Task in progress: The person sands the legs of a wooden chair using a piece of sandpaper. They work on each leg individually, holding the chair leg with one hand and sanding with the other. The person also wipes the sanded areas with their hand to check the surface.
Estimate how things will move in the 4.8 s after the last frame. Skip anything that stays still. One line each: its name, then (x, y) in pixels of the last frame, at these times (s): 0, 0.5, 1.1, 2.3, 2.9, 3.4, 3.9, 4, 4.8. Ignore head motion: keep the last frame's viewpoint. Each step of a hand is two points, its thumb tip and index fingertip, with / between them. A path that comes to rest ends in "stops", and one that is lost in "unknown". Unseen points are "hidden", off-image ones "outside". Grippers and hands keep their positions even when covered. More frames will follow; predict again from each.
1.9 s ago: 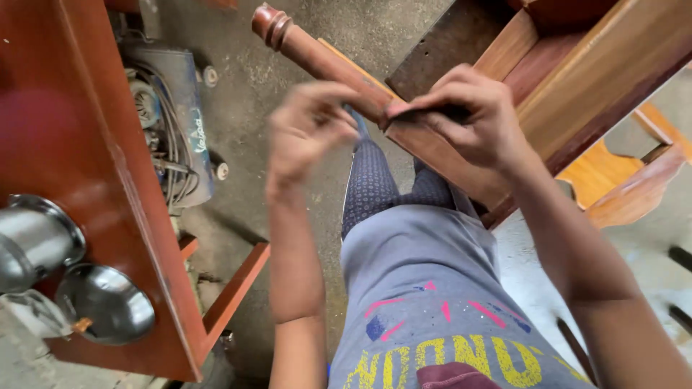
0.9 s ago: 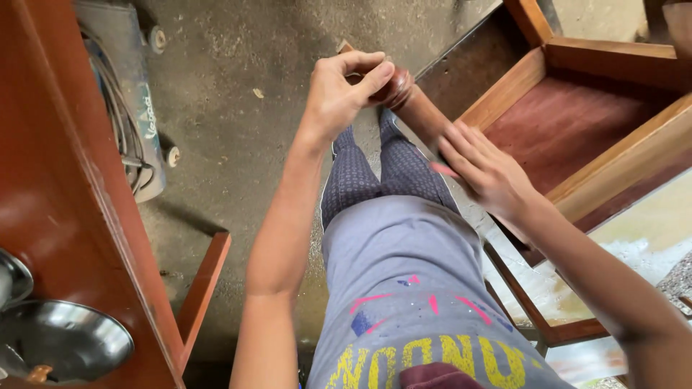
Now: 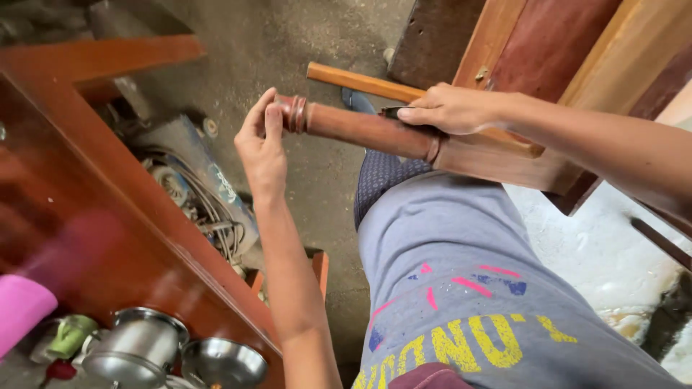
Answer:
folded dark sandpaper: (394, 112) (401, 115) (316, 99) (431, 143) (434, 150) (417, 152) (380, 157) (315, 134) (376, 148)
left hand: (273, 105)/(272, 89) (279, 106)/(274, 93) (279, 108)/(281, 97) (268, 108)/(278, 110) (269, 108)/(279, 104) (267, 112)/(279, 98) (272, 112)/(276, 97) (272, 111)/(279, 98) (277, 108)/(283, 110)
right hand: (389, 115)/(410, 131) (360, 107)/(386, 129) (326, 103)/(337, 110) (440, 170)/(417, 143) (439, 168)/(414, 150) (425, 174)/(399, 154) (376, 166)/(360, 142) (335, 151)/(317, 126) (380, 158)/(361, 135)

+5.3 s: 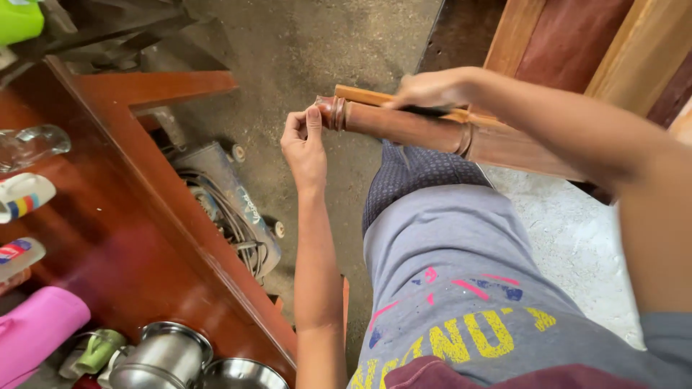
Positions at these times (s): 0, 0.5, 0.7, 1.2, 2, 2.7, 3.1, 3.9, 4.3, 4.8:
folded dark sandpaper: (424, 110) (396, 104) (410, 116) (435, 130) (369, 115) outside outside outside outside outside
left hand: (312, 111)/(317, 117) (311, 113)/(309, 107) (312, 116)/(307, 106) (327, 122)/(314, 94) outside outside outside outside outside outside
right hand: (387, 116)/(399, 130) (354, 133)/(367, 137) (367, 130)/(381, 141) (394, 111)/(410, 129) (393, 56)/(399, 70) outside outside outside outside outside

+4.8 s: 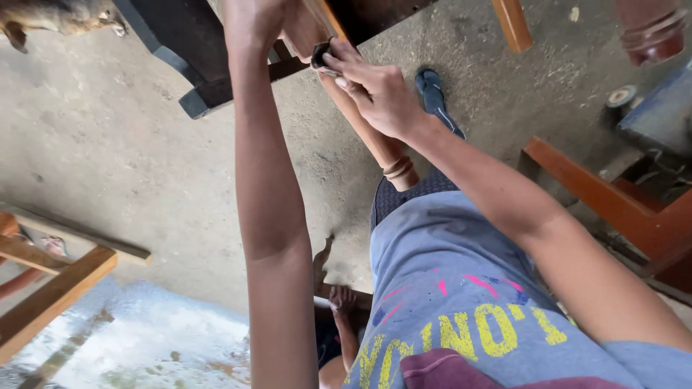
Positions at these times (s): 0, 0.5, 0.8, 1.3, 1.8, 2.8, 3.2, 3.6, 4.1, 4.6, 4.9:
folded dark sandpaper: (323, 58) (333, 62) (357, 129) (327, 122) (326, 132) (316, 88) (325, 143) (346, 147) (303, 107) (311, 92) (306, 87)
left hand: outside outside outside (250, 91)/(271, 54) (416, 201)/(412, 176) (397, 182)/(405, 163) (306, 164)/(292, 137) (386, 152)/(339, 139) (348, 117)/(311, 97) (367, 102)/(318, 93) (359, 104)/(332, 95)
right hand: (347, 93)/(339, 81) (348, 89)/(333, 77) (359, 145)/(340, 128) (341, 138)/(333, 123) (354, 137)/(321, 124) (339, 108)/(331, 103) (318, 130)/(317, 113) (411, 142)/(406, 146) (368, 147)/(367, 169) (416, 127)/(401, 152) (385, 166)/(392, 162)

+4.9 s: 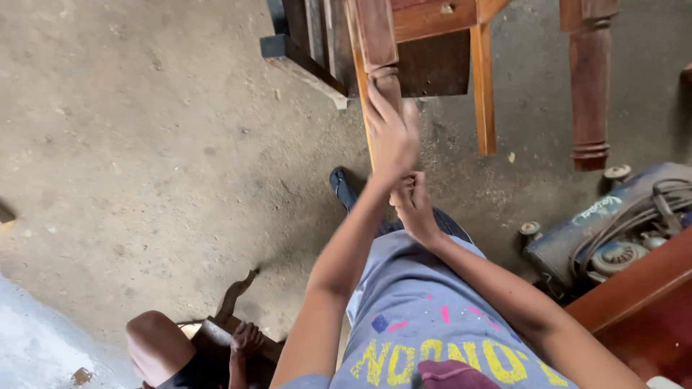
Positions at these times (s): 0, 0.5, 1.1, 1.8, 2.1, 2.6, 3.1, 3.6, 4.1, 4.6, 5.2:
folded dark sandpaper: (373, 84) hidden hidden (371, 91) (375, 118) (372, 84) (392, 117) (387, 105) hidden hidden (400, 154)
left hand: (409, 117)/(389, 101) (356, 79)/(393, 87) (355, 102)/(392, 110) (407, 112)/(378, 85) (420, 137)/(382, 108) (420, 117)/(382, 87) (409, 136)/(384, 104) (412, 127)/(381, 98) (420, 105)/(388, 78) (421, 91)/(385, 65) (366, 132)/(405, 138)
right hand: (397, 183)/(399, 185) (390, 201)/(408, 190) (394, 198)/(412, 188) (390, 202)/(408, 186) (381, 197)/(406, 178) (379, 197)/(401, 183) (387, 203)/(401, 183) (388, 201)/(401, 186) (390, 199)/(400, 183) (391, 201)/(405, 190) (398, 200)/(411, 185)

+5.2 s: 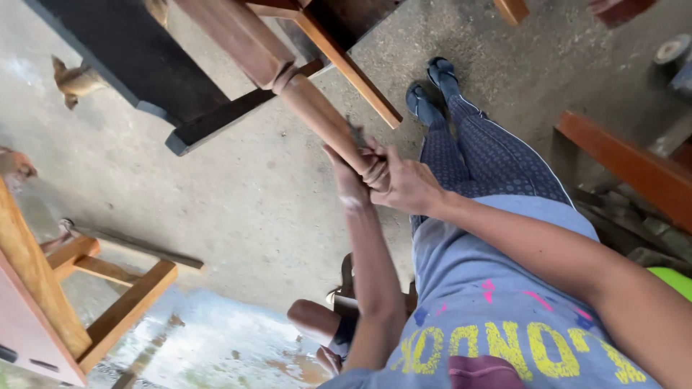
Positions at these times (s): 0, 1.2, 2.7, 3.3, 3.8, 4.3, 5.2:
folded dark sandpaper: (357, 138) (291, 67) (309, 132) (283, 90) (438, 134) (636, 53) (599, 3)
left hand: (310, 142)/(353, 119) (274, 86)/(295, 63) (346, 130)/(302, 126) (362, 102)/(288, 85) (418, 141)/(408, 139) (594, 87)/(587, 98) outside/(613, 6)
right hand: (371, 194)/(383, 164) (361, 195)/(380, 167) (379, 194)/(383, 166) (364, 201)/(372, 162) (465, 139)/(450, 126) (637, 59)/(625, 30) (586, 0)/outside

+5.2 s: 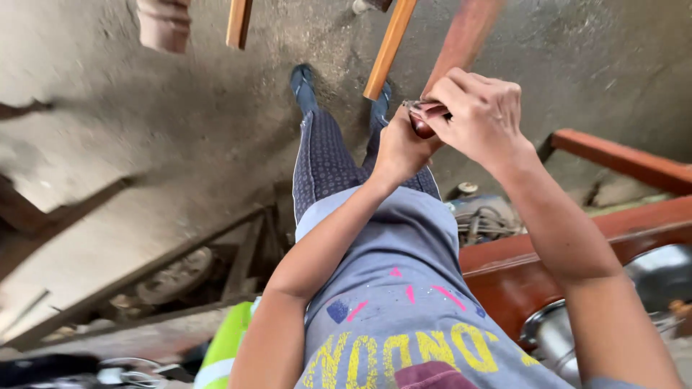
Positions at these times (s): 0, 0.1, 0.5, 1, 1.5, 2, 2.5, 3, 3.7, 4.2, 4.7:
folded dark sandpaper: (428, 110) (435, 111) (445, 110) (453, 90) (438, 109) (400, 88) (397, 88) (459, 127) (461, 126) (441, 114) (447, 96)
left hand: (449, 135)/(423, 126) (441, 135)/(420, 123) (446, 128)/(417, 112) (452, 128)/(418, 112) (442, 128)/(417, 116) (444, 132)/(417, 124) (443, 131)/(418, 123) (443, 134)/(409, 120) (434, 131)/(405, 124) (432, 134)/(406, 126) (430, 138)/(409, 132)
right hand: (427, 101)/(444, 105) (429, 105)/(448, 106) (422, 107)/(443, 100) (431, 100)/(434, 84) (418, 108)/(443, 103) (404, 101)/(415, 73) (401, 100)/(413, 77) (452, 131)/(466, 119) (459, 142)/(462, 127) (442, 126)/(463, 114) (433, 100)/(441, 88)

